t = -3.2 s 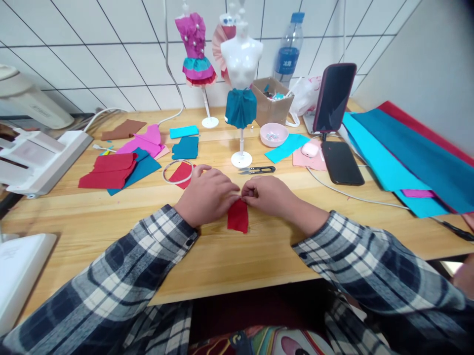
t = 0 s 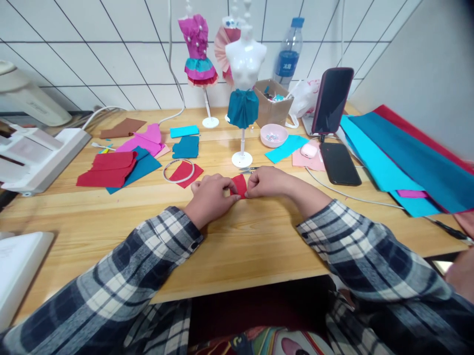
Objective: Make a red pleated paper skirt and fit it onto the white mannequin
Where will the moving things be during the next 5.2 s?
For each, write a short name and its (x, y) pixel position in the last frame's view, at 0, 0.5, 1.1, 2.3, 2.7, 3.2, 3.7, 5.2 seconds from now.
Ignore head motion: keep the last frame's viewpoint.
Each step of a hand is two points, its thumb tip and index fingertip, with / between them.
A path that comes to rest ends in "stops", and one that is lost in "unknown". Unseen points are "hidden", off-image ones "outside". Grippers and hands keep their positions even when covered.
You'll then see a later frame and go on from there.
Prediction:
small folded red paper piece: (239, 186) (237, 186) (238, 185) (241, 211) (240, 210) (245, 207) (240, 211) (241, 213)
left hand: (239, 195)/(233, 193) (238, 196)/(230, 187) (237, 193)/(236, 197) stops
right hand: (247, 196)/(253, 195) (248, 196)/(245, 198) (247, 196)/(244, 194) (245, 197)/(243, 198) (247, 196)/(241, 195) (248, 197)/(245, 198) (252, 189)/(249, 189) (256, 183)/(253, 183)

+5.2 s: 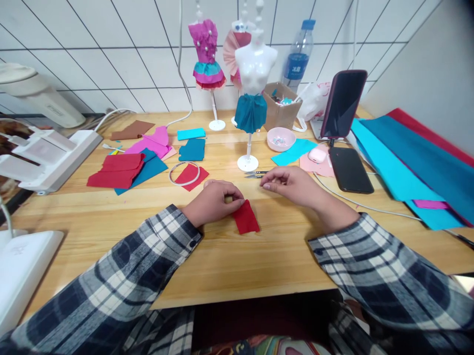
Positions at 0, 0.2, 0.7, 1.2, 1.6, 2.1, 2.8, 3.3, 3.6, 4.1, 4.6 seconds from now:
small folded red paper piece: (246, 218) (246, 218) (245, 218) (246, 218) (246, 219) (246, 220) (242, 216) (243, 216) (241, 217) (244, 207) (244, 207)
left hand: (244, 201)/(242, 204) (244, 201)/(242, 204) (244, 201)/(242, 205) (242, 201)/(242, 205) (243, 200)/(244, 205) (245, 202)/(244, 205) (244, 200)/(242, 201) (238, 201)/(241, 205) (230, 207)/(242, 210) (221, 186)/(226, 179) (178, 182)/(180, 183)
right hand: (262, 188)/(259, 188) (269, 189)/(265, 186) (272, 185)/(272, 188) (251, 200)/(249, 202) (250, 201)/(248, 202) (250, 203)/(250, 205) (250, 199)/(247, 198) (252, 201)/(247, 203) (257, 212)/(255, 213) (267, 183)/(256, 184) (263, 188)/(252, 190)

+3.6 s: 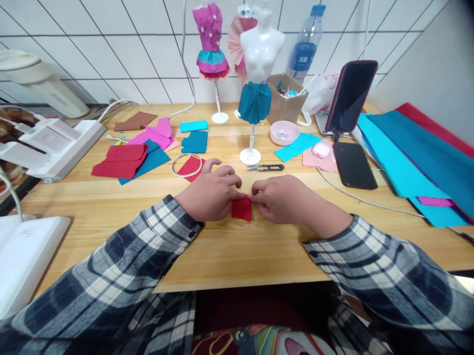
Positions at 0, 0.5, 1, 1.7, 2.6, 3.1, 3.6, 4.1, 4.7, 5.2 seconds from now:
small folded red paper piece: (242, 208) (246, 199) stops
thin white tape roll: (187, 165) (187, 165) (185, 160) (240, 151) (234, 167) (231, 169) (234, 163) (199, 150) (196, 153) (196, 153)
left hand: (232, 198)/(244, 202) (223, 177)/(228, 171) (180, 173)/(182, 174) (242, 182)/(241, 186) (240, 183)/(241, 185) (239, 183)/(239, 185) (226, 168)/(223, 174) (218, 159)/(208, 156) (245, 185)/(242, 195) (245, 180)/(246, 188)
right hand: (258, 204)/(256, 205) (269, 176)/(258, 177) (264, 181)/(253, 183) (250, 181)/(254, 163) (252, 178)/(247, 170) (252, 181)/(251, 172) (257, 182)/(248, 184) (256, 174)/(256, 176) (248, 187)/(247, 187) (254, 180)/(248, 179)

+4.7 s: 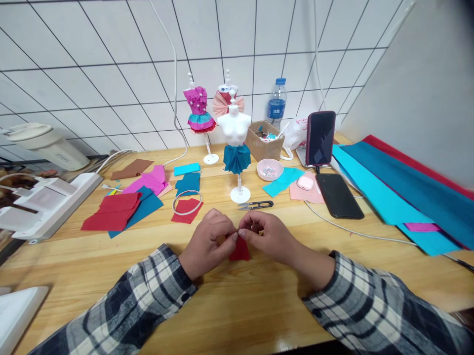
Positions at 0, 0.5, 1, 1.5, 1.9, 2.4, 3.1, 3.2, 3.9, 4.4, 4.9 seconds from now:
left hand: (237, 232)/(235, 243) (236, 228)/(239, 235) (238, 230)/(241, 234) (239, 230)/(241, 235) (237, 229)/(241, 233) (239, 230)/(242, 233) (233, 224)/(234, 231) (233, 223)/(234, 231) (233, 227)/(234, 238) (236, 231)/(241, 236) (234, 229)/(238, 234)
right hand: (240, 233)/(240, 232) (245, 228)/(239, 227) (246, 228)/(242, 230) (246, 227)/(242, 230) (243, 227)/(238, 228) (246, 225)/(243, 229) (240, 227)/(232, 224) (240, 227)/(232, 224) (240, 228)/(236, 228) (255, 209)/(264, 211) (282, 141)/(277, 138)

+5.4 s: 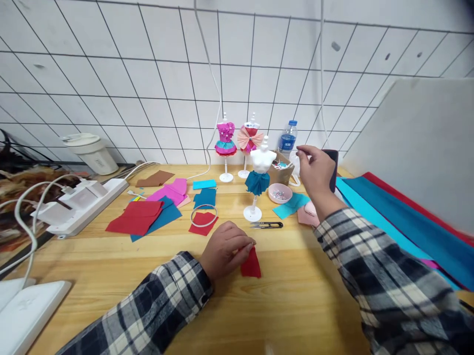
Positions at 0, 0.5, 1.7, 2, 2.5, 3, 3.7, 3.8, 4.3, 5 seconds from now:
small folded red paper piece: (251, 263) (251, 263) (251, 263) (251, 263) (251, 263) (251, 244) (258, 235) (257, 236) (254, 238) (267, 253)
thin white tape roll: (204, 215) (204, 215) (204, 215) (204, 215) (204, 215) (204, 215) (204, 215) (204, 215) (205, 215) (203, 205)
left hand: (250, 246)/(255, 249) (249, 248)/(252, 253) (250, 237)/(252, 241) (249, 239)/(254, 241) (253, 245)/(258, 239) (254, 253)/(256, 240) (257, 257)/(262, 248) (256, 256)/(262, 248) (205, 223)/(204, 219) (200, 212)/(199, 211)
right hand: (300, 156)/(296, 154) (251, 244)/(248, 241) (255, 238)/(252, 240) (258, 237)/(255, 232) (263, 234)/(260, 236) (278, 240)/(272, 234) (277, 238)/(286, 230) (279, 238)/(285, 232) (255, 248)/(256, 239) (268, 228)/(262, 231)

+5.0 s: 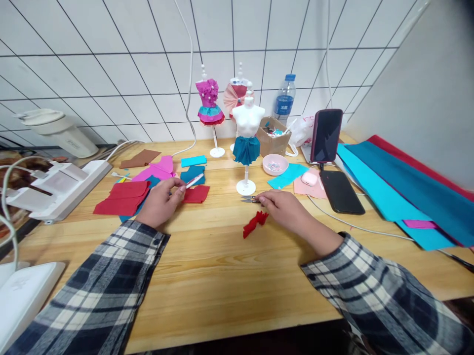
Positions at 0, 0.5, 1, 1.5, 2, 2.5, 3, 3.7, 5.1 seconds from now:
small folded red paper piece: (255, 224) (250, 213) stops
thin white tape roll: (192, 182) (164, 168) (234, 198) (238, 205) (236, 205) (232, 206) (233, 208) (231, 212) (198, 193)
left hand: (186, 188)/(186, 188) (172, 176)/(164, 160) (231, 215)/(234, 211) (240, 226)/(244, 217) (236, 226)/(245, 222) (234, 227)/(243, 225) (235, 226)/(241, 224) (236, 223)/(242, 227) (240, 225)/(240, 229)
right hand: (259, 200)/(254, 203) (256, 212)/(253, 200) (259, 200)/(260, 193) (247, 214)/(245, 209) (246, 220)/(248, 203) (247, 223)/(245, 206) (245, 221)/(252, 215) (245, 217)/(240, 216) (243, 224)/(243, 224)

